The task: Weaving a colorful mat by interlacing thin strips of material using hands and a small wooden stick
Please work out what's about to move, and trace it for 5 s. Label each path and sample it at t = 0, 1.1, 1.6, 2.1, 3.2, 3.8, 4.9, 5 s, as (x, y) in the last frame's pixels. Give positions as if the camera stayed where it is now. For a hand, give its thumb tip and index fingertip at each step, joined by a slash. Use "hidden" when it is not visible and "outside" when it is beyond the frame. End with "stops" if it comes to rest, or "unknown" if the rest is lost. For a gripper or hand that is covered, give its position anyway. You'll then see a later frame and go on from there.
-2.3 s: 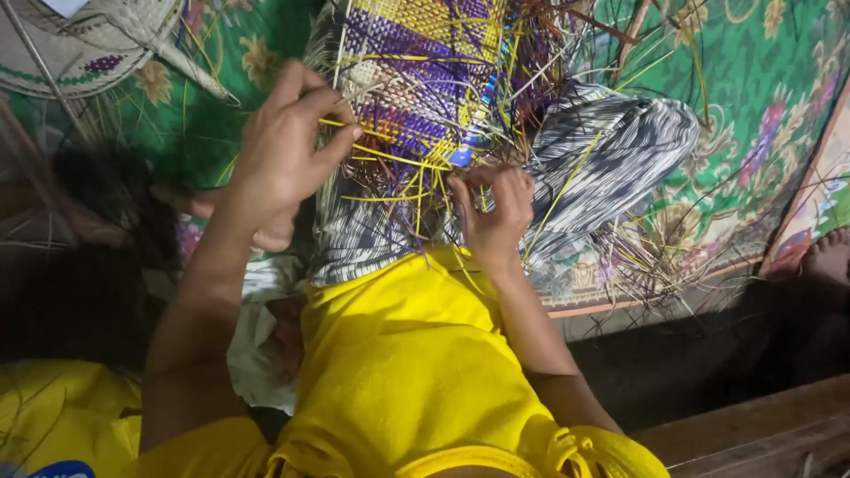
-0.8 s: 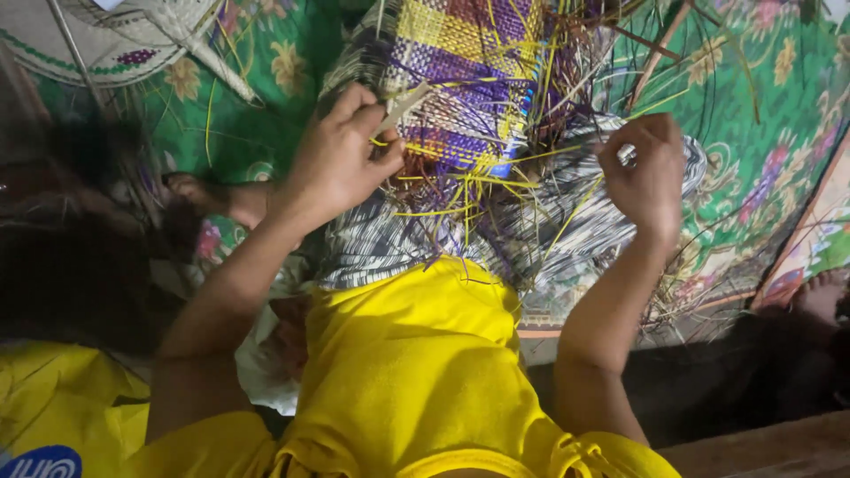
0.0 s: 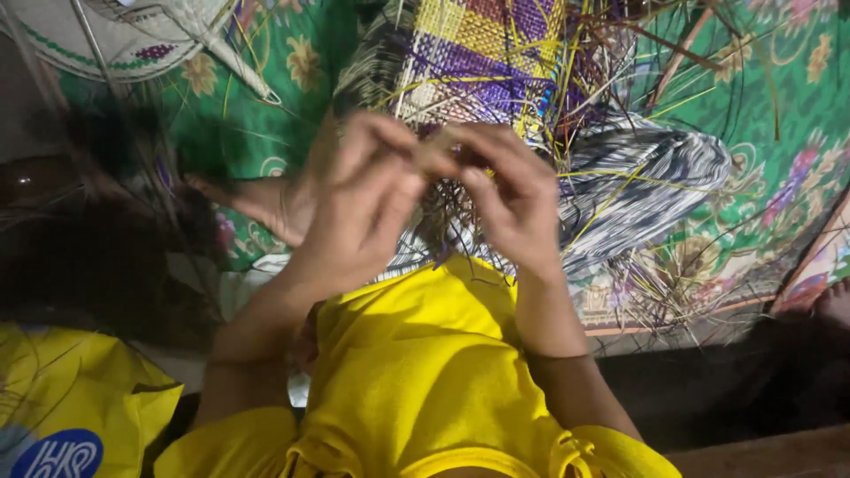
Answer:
small wooden stick: (433, 151) (497, 139) (483, 145) (470, 152) hidden (470, 154) (462, 164) (460, 161)
left hand: (417, 180)/(435, 168) (415, 117)/(403, 79) (411, 152)/(413, 136) (452, 176)/(447, 171) (436, 163)/(451, 155) (422, 156)/(437, 148) (438, 171)/(451, 178) (436, 173)/(449, 177)
right hand: (460, 167)/(455, 130) (510, 136)/(477, 108) (571, 92)/(559, 58) (447, 169)/(446, 158) (546, 165)/(535, 114) (506, 170)/(486, 167) (495, 168)/(476, 173) (496, 157)/(472, 167)

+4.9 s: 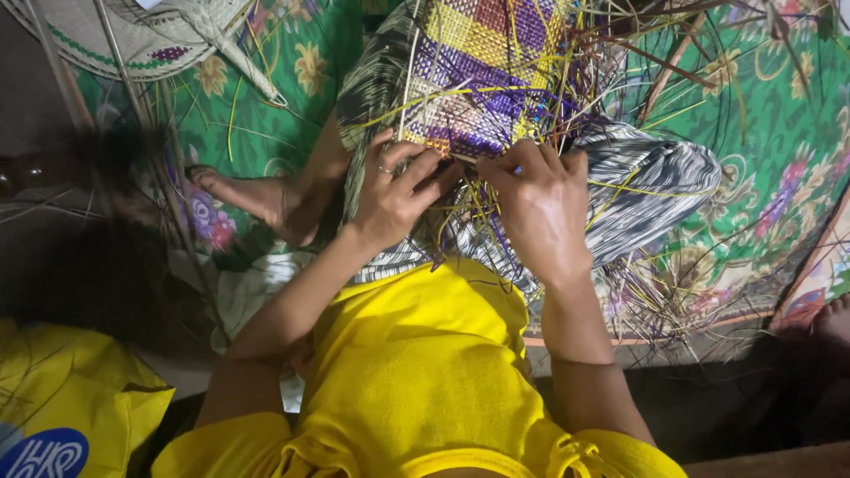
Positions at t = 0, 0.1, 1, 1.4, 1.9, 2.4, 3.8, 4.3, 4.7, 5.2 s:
purple and yellow checkered woven mat: (481, 69) (480, 69) (480, 66) (484, 65) (485, 70) (483, 65) (479, 69) (482, 66) (482, 42) (464, 37)
small wooden stick: (467, 159) (466, 157) (464, 159) (485, 89) (474, 160) (469, 154) (467, 157) (466, 150) (469, 153) (458, 147)
left hand: (443, 169)/(456, 175) (442, 170)/(454, 175) (441, 167)/(455, 172) (444, 173)/(466, 164) (428, 166)/(465, 162) (436, 167)/(464, 168) (426, 165)/(463, 162) (430, 163)/(459, 163) (427, 155)/(467, 152) (415, 151)/(451, 151)
right hand: (500, 163)/(481, 169) (501, 152)/(477, 164) (513, 139)/(479, 158) (528, 114)/(501, 104) (523, 162)/(489, 166) (515, 156)/(486, 162) (507, 159)/(480, 163) (513, 141)/(488, 154) (503, 152)/(474, 149) (499, 138)/(467, 147)

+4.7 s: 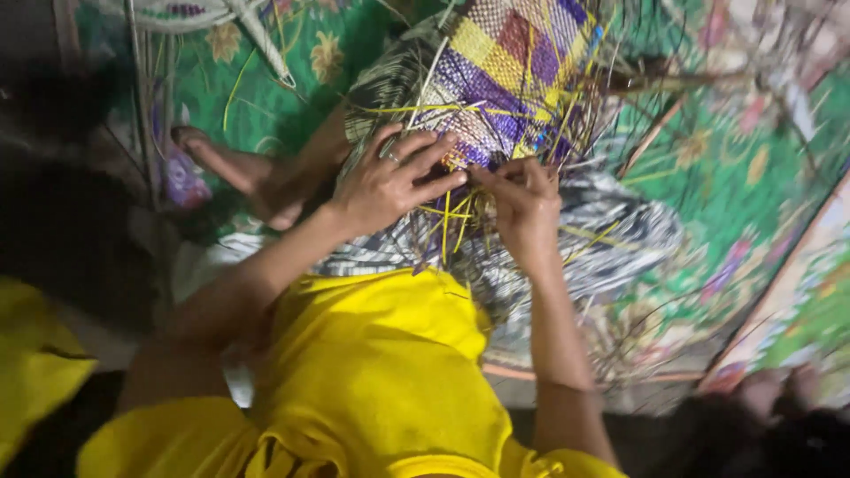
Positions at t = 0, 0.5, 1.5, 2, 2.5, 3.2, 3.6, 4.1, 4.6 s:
purple and yellow checkered woven mat: (505, 77) (491, 68) (482, 62) (479, 60) (484, 61) (486, 63) (478, 62) (487, 75) (484, 73)
small wooden stick: (467, 173) (459, 165) (459, 157) hidden hidden hidden (503, 192) hidden hidden
left hand: (427, 165)/(467, 171) (415, 158)/(452, 167) (420, 160)/(456, 166) (421, 154)/(417, 135) (419, 148)/(421, 142) (420, 157)/(426, 152) (415, 153)/(415, 150) (419, 148)/(430, 144) (423, 139)/(418, 126)
right hand: (498, 180)/(474, 171) (499, 166)/(468, 167) (501, 162)/(467, 162) (502, 173)/(460, 159) (493, 168)/(460, 159) (484, 160)/(474, 161) (481, 167)/(472, 150) (447, 195)/(455, 182) (477, 180)/(470, 168)

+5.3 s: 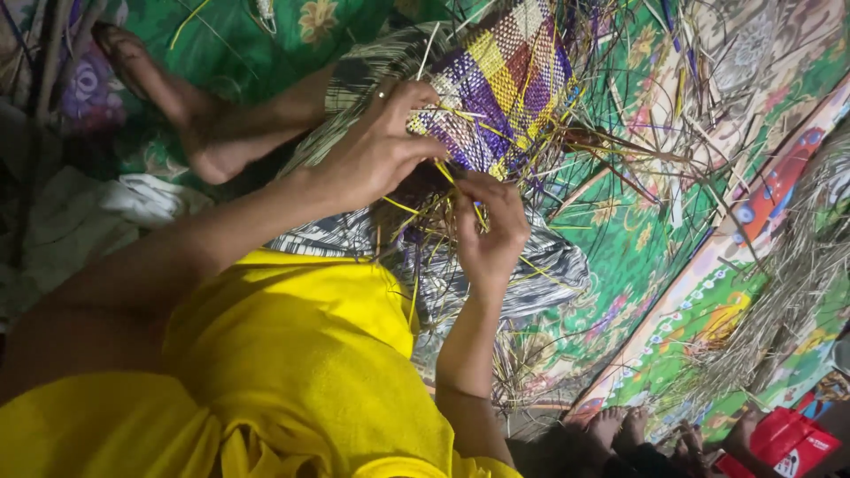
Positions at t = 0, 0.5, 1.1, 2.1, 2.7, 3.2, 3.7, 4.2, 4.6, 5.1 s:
left hand: (423, 156)/(437, 161) (421, 149)/(432, 159) (428, 143)/(437, 141) (419, 149)/(425, 132) (419, 151)/(425, 138) (432, 159)/(427, 155) (408, 142)/(446, 134) (409, 121)/(412, 112) (415, 143)/(416, 111) (411, 145)/(415, 116)
right hand: (459, 195)/(460, 182) (488, 182)/(485, 163) (459, 204)/(454, 185) (466, 192)/(464, 181) (462, 199)/(449, 169) (470, 192)/(461, 170) (460, 185)/(461, 174) stops

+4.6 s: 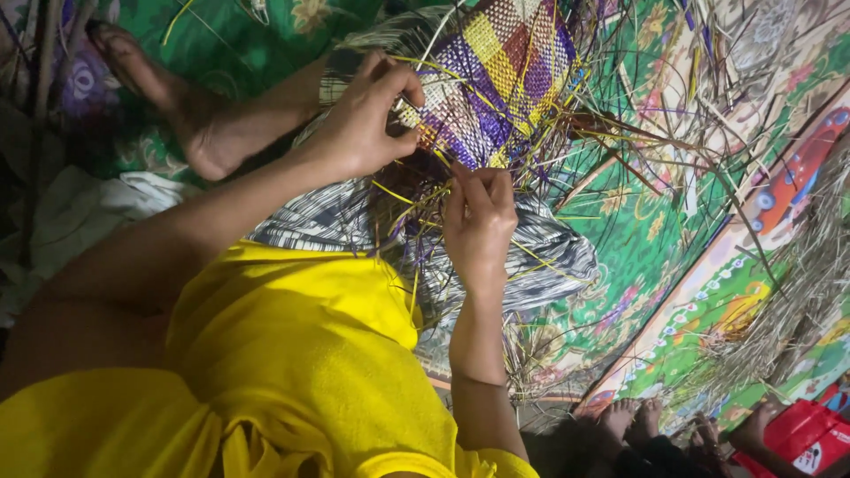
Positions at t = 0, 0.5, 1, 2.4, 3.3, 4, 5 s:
right hand: (461, 185)/(456, 164) (458, 181)/(457, 166) (458, 181)/(455, 163) (453, 176)/(449, 162) (454, 173)/(451, 161) (446, 173)/(447, 161) (480, 194)/(467, 165)

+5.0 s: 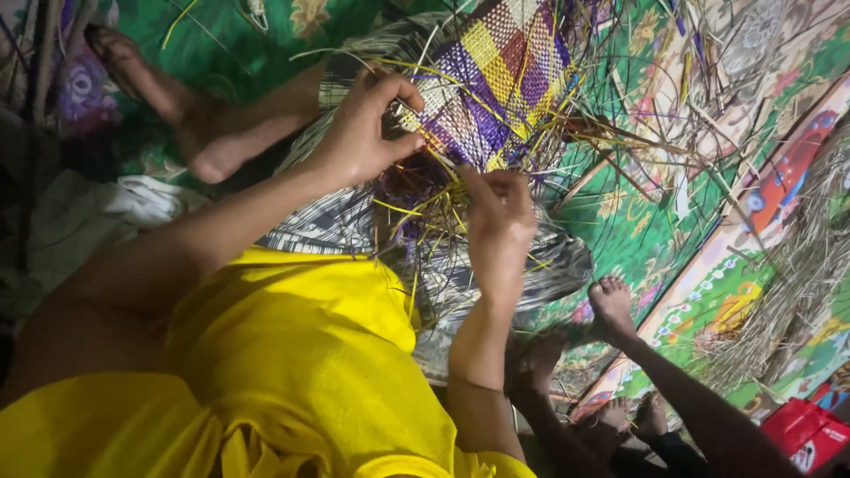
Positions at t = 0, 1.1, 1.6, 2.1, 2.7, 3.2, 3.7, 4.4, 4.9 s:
purple and yellow checkered woven mat: (491, 80) (491, 82) (493, 80) (492, 79) (491, 78) (491, 76) (488, 75) (497, 86) (508, 93)
small wooden stick: (452, 169) (444, 171) hidden hidden hidden hidden (474, 156) (460, 172) (457, 176)
left hand: (415, 143)/(414, 110) (421, 146)/(414, 111) (430, 157)/(425, 109) (410, 134)/(420, 103) (412, 140)/(419, 109) (414, 139)/(421, 110) (409, 136)/(421, 120) (391, 106)/(392, 79) (435, 135)/(419, 79)
right hand: (479, 195)/(465, 167) (453, 186)/(455, 167) (452, 162)/(467, 155) (453, 170)/(464, 166) (453, 170)/(465, 165) (451, 171)/(463, 168) (440, 157)/(460, 158) (447, 169)/(450, 159) (449, 178)/(449, 160)

